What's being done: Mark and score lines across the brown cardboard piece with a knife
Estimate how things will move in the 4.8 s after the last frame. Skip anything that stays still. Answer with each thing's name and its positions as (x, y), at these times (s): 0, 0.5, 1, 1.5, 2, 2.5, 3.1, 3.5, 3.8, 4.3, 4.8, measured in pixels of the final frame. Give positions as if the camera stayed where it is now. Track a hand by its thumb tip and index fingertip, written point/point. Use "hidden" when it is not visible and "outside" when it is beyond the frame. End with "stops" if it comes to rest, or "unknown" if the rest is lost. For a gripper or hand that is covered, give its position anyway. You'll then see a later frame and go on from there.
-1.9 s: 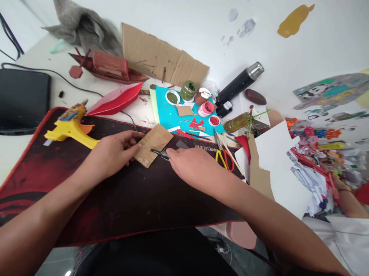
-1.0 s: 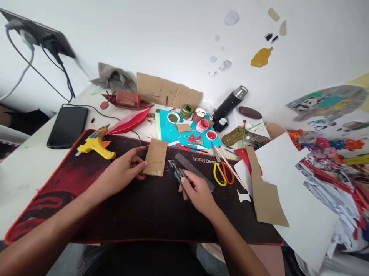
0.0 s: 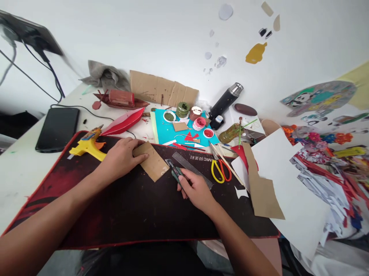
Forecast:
green and black utility knife: (177, 173) (173, 170) (171, 169) (170, 168) (168, 166) (171, 164) stops
right hand: (178, 176)/(171, 176) (177, 174)/(173, 170) (175, 173)/(172, 169) (175, 172)/(173, 165) (181, 172)/(173, 164) (178, 168)/(178, 166) (177, 171)/(178, 171) stops

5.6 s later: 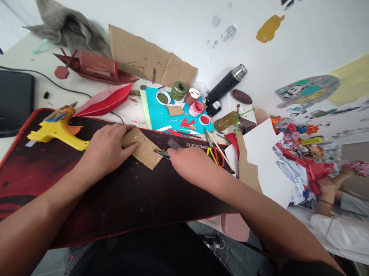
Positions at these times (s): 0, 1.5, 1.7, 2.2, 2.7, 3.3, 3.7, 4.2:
small brown cardboard piece: (142, 148) (135, 143) (141, 159) (146, 153) stops
green and black utility knife: (165, 154) (173, 153) (176, 159) (177, 161) (172, 153) (164, 144) stops
left hand: (139, 141)/(135, 129) (124, 130)/(124, 117) (127, 143)/(125, 138) (144, 164)/(147, 146) (145, 162)/(151, 153) stops
right hand: (177, 158)/(173, 157) (179, 159)/(176, 154) (182, 164)/(177, 158) (182, 166)/(176, 160) (178, 158)/(174, 151) (169, 147)/(167, 144) stops

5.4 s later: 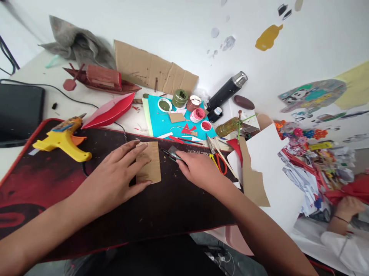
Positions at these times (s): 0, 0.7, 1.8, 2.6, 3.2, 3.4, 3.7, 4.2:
green and black utility knife: (173, 156) (166, 157) (165, 156) stops
left hand: (150, 180)/(151, 161) (158, 184)/(156, 161) stops
right hand: (178, 162)/(175, 155) (171, 162)/(168, 157) (169, 159)/(168, 157) stops

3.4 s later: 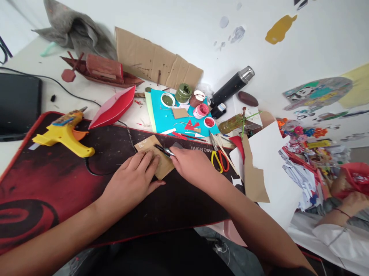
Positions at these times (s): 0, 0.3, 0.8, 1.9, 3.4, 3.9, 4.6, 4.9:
small brown cardboard piece: (155, 157) (155, 157) (155, 158) (155, 157) (160, 129) (159, 122) (167, 133) (164, 132)
green and black utility knife: (167, 152) (167, 151) (167, 151) (165, 151) (177, 162) stops
left hand: (164, 179)/(158, 156) (163, 179)/(159, 157) (163, 179)/(160, 157) (163, 179)/(159, 157) (134, 124)/(141, 128) (162, 126)/(162, 124) (166, 134)/(167, 129) (170, 136)/(168, 131)
right hand: (171, 156)/(171, 153) (172, 156)/(171, 152) (172, 156)/(170, 151) (175, 156)/(172, 154) (177, 149)/(173, 146) (180, 130)/(178, 143) (186, 132)/(180, 144) (187, 132)/(180, 143)

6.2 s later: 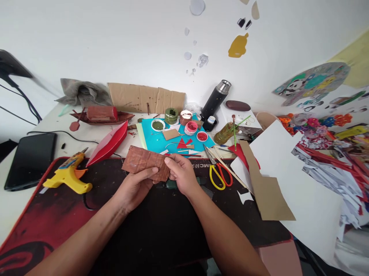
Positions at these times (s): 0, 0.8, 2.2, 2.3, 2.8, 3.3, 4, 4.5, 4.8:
left hand: (159, 167)/(157, 154) (159, 166)/(157, 155) (158, 167)/(158, 158) (159, 167)/(157, 158) (159, 165)/(156, 163) (158, 165)/(155, 160) (156, 167)/(156, 165) (155, 160)/(152, 155) (158, 162)/(155, 153)
right hand: (164, 157)/(167, 166) (164, 158)/(171, 167) (163, 160)/(167, 168) (163, 160)/(168, 166) (164, 158)/(168, 166) (164, 158)/(167, 165) (165, 159)/(166, 166) (161, 164)/(160, 160) (161, 164)/(159, 158)

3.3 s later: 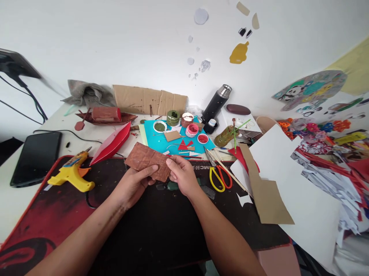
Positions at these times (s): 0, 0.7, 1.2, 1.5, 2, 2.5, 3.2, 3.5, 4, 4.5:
left hand: (159, 165)/(157, 161) (157, 168)/(157, 165) (157, 160)/(154, 155) (160, 162)/(156, 154) (159, 164)/(157, 156) (160, 166)/(158, 163) (160, 168)/(158, 165) (160, 169)/(159, 167) (160, 165)/(158, 166) (161, 168)/(157, 170)
right hand: (166, 159)/(168, 166) (166, 160)/(167, 166) (162, 164)/(161, 161) (162, 164)/(160, 159) (162, 165)/(161, 157) (164, 165)/(162, 159) (165, 164)/(163, 161) (165, 164)/(162, 162) (163, 164)/(163, 161) (164, 165)/(164, 165)

